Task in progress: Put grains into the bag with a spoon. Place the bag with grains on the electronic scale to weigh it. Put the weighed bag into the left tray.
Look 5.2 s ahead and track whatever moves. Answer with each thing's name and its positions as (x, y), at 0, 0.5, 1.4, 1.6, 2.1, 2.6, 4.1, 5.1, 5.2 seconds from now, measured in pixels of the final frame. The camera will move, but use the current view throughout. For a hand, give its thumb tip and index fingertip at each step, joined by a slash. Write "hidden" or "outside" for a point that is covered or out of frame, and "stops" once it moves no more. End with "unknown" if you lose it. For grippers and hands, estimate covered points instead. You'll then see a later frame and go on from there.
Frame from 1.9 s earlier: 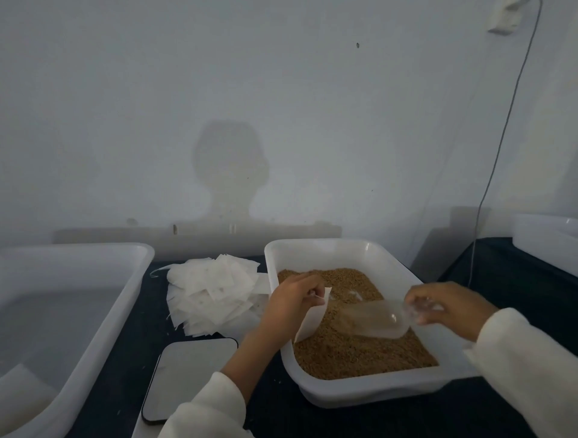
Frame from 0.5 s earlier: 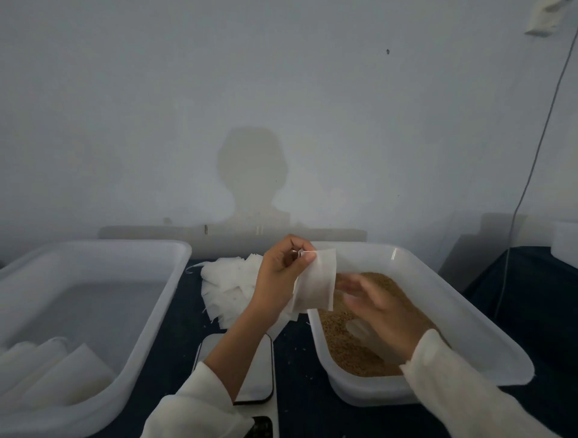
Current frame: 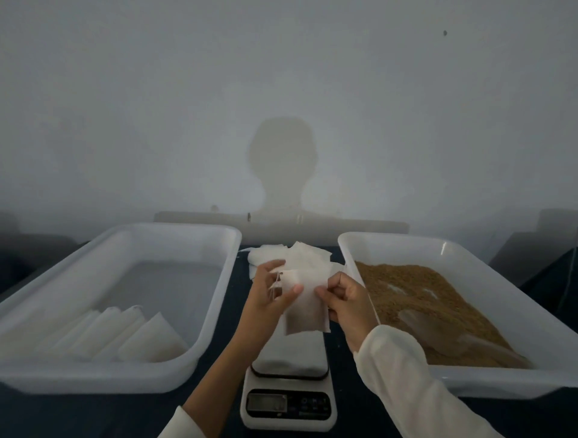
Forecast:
small white drawstring bag: (304, 303) (288, 327) (286, 327) (286, 327) (291, 327) (228, 285) (171, 336) stops
left hand: (298, 289)/(291, 276) (279, 310)/(279, 306) (263, 306)/(262, 294) (266, 309)/(265, 297) (301, 315)/(289, 299) (225, 255)/(220, 264) (201, 277)/(197, 282) (423, 269)/(421, 277) (428, 276)/(429, 283)
right hand: (315, 291)/(321, 296) (305, 309)/(304, 304) (329, 306)/(320, 291) (324, 306)/(316, 294) (292, 306)/(294, 299) (220, 261)/(227, 253) (290, 256)/(284, 261) (424, 270)/(420, 279) (432, 275)/(430, 284)

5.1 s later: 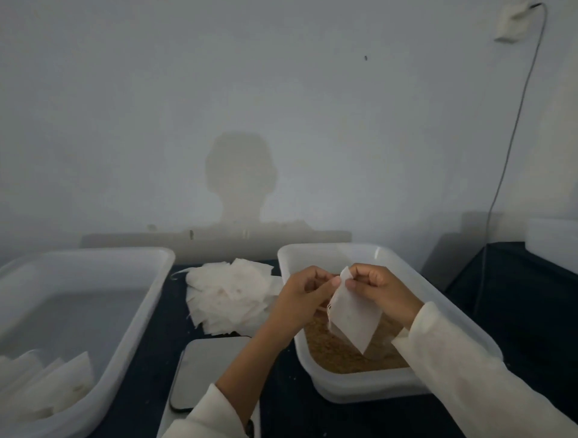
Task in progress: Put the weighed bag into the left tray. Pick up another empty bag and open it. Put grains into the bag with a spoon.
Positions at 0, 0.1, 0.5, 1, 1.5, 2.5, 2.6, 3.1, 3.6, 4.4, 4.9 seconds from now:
clear plastic scoop: (388, 341) (388, 341) hidden hidden hidden (384, 337) (391, 339) (375, 348) (400, 311) (395, 293) (398, 294)
small white drawstring bag: (354, 312) (363, 315) (362, 323) (364, 337) (356, 339) (342, 309) (337, 310) (318, 306) (327, 320) (338, 330) (337, 330)
left hand: (339, 280)/(338, 287) (345, 285)/(346, 292) (342, 308)/(342, 303) (351, 316)/(343, 308) (343, 308)/(348, 314) (327, 317)/(333, 311) (322, 309)/(328, 306) (311, 305)/(318, 293) (328, 303)/(335, 305) (350, 312)/(348, 310) (345, 309)/(342, 307)
right hand: (343, 280)/(341, 288) (352, 284)/(351, 292) (357, 312)/(352, 292) (351, 323)/(351, 308) (352, 323)/(360, 321) (401, 338)/(392, 329) (411, 328)/(401, 322) (394, 345)/(382, 340) (430, 314)/(420, 310) (425, 274)/(409, 275) (434, 282)/(418, 281)

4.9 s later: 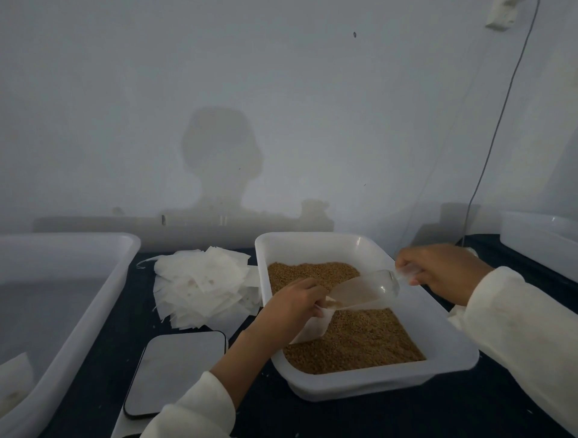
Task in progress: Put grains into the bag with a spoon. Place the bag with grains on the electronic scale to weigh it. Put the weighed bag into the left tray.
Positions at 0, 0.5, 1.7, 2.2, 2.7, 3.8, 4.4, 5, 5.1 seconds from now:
clear plastic scoop: (377, 287) (367, 300) (338, 324) stops
small white drawstring bag: (313, 324) (305, 290) (180, 342) (184, 350) (181, 351) (170, 336) outside outside outside
left hand: (322, 302)/(319, 301) (303, 267)/(301, 271) (175, 331)/(167, 326) (167, 327)/(163, 313) (151, 325)/(145, 312) (176, 319)/(168, 319) outside outside outside
right hand: (415, 276)/(399, 274) (394, 307)/(389, 303) (195, 328)/(196, 328) (212, 326)/(208, 310) (224, 323)/(220, 304) (170, 310)/(171, 300) outside outside outside

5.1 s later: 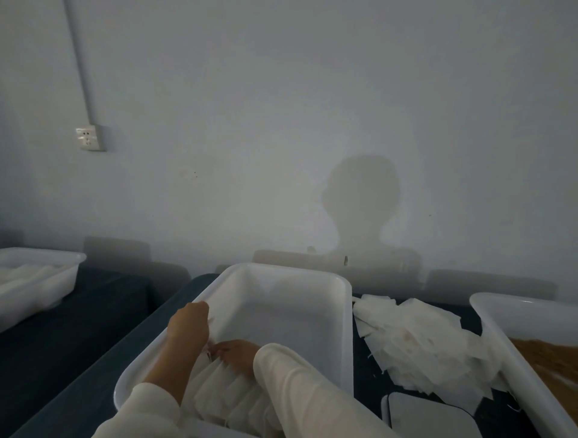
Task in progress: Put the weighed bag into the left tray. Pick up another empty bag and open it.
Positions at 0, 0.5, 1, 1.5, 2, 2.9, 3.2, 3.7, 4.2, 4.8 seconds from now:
small white drawstring bag: hidden hidden hidden (445, 338) outside outside outside outside outside outside
left hand: (193, 319)/(202, 314) (271, 303)/(270, 301) (305, 317)/(308, 317) (332, 312)/(337, 313) (565, 376)/(537, 330) outside outside outside outside outside
right hand: (222, 350)/(214, 349) (347, 298)/(338, 296) (433, 358)/(441, 339) (448, 316)/(444, 319) outside outside outside outside outside outside

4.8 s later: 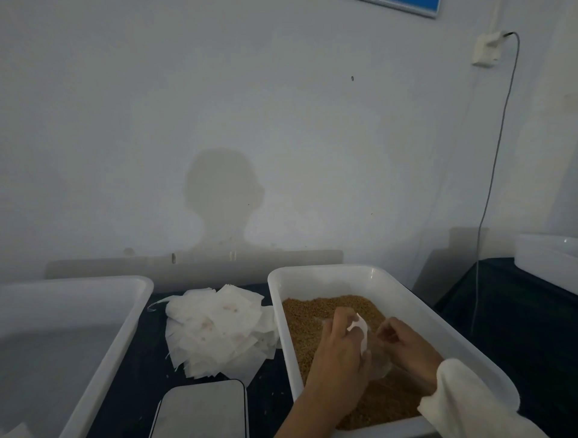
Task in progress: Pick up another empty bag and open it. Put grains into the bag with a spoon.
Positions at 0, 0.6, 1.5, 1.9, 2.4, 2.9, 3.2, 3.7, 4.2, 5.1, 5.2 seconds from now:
clear plastic scoop: (381, 363) (383, 352) (399, 373) (400, 328) (390, 315) (401, 319) (379, 381) (397, 319) (382, 299) (372, 349) (370, 353)
small white drawstring bag: (359, 336) (338, 322) (332, 339) (335, 342) (342, 344) (334, 348) (333, 339) (336, 347) (337, 347) (335, 337) (333, 330)
left hand: (369, 341)/(365, 339) (347, 324)/(349, 313) (329, 330)/(334, 329) (341, 335)/(338, 332) (345, 342)/(347, 340) (332, 335)/(334, 326) (328, 326)/(331, 320) (329, 333)/(334, 329) (331, 336)/(334, 332) (324, 320)/(327, 324) (321, 311)/(323, 315)
right hand: (375, 338)/(375, 338) (388, 362)/(388, 357) (416, 376)/(403, 369) (422, 334)/(416, 331) (399, 305)/(395, 303) (414, 311)/(409, 310) (393, 370)/(388, 366) (416, 320)/(410, 317) (416, 300)/(399, 285) (362, 354)/(364, 322) (346, 349)/(347, 312)

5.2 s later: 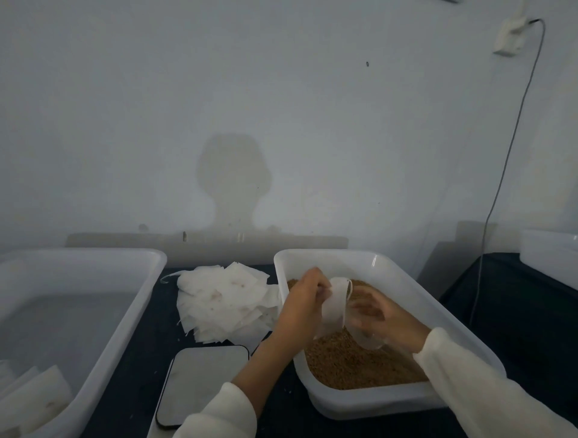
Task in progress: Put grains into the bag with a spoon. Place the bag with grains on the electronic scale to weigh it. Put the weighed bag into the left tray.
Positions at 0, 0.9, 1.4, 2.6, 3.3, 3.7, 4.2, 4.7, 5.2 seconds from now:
small white drawstring bag: (333, 305) (210, 360) (204, 367) (201, 365) (44, 319) outside outside outside outside
small white drawstring bag: hidden hidden hidden hidden hidden hidden hidden (236, 290) (253, 267)
left hand: (323, 288)/(325, 291) (204, 346)/(205, 340) (177, 341)/(173, 323) (216, 361)/(200, 327) (81, 296)/(59, 302) outside outside (60, 274)/(64, 270) (196, 272)/(186, 264)
right hand: (345, 323)/(348, 291) (222, 347)/(225, 347) (248, 342)/(244, 330) (212, 346)/(218, 329) (88, 293)/(91, 281) (58, 333)/(55, 325) (129, 298)/(119, 295) (237, 302)/(240, 289) (265, 245)/(265, 258)

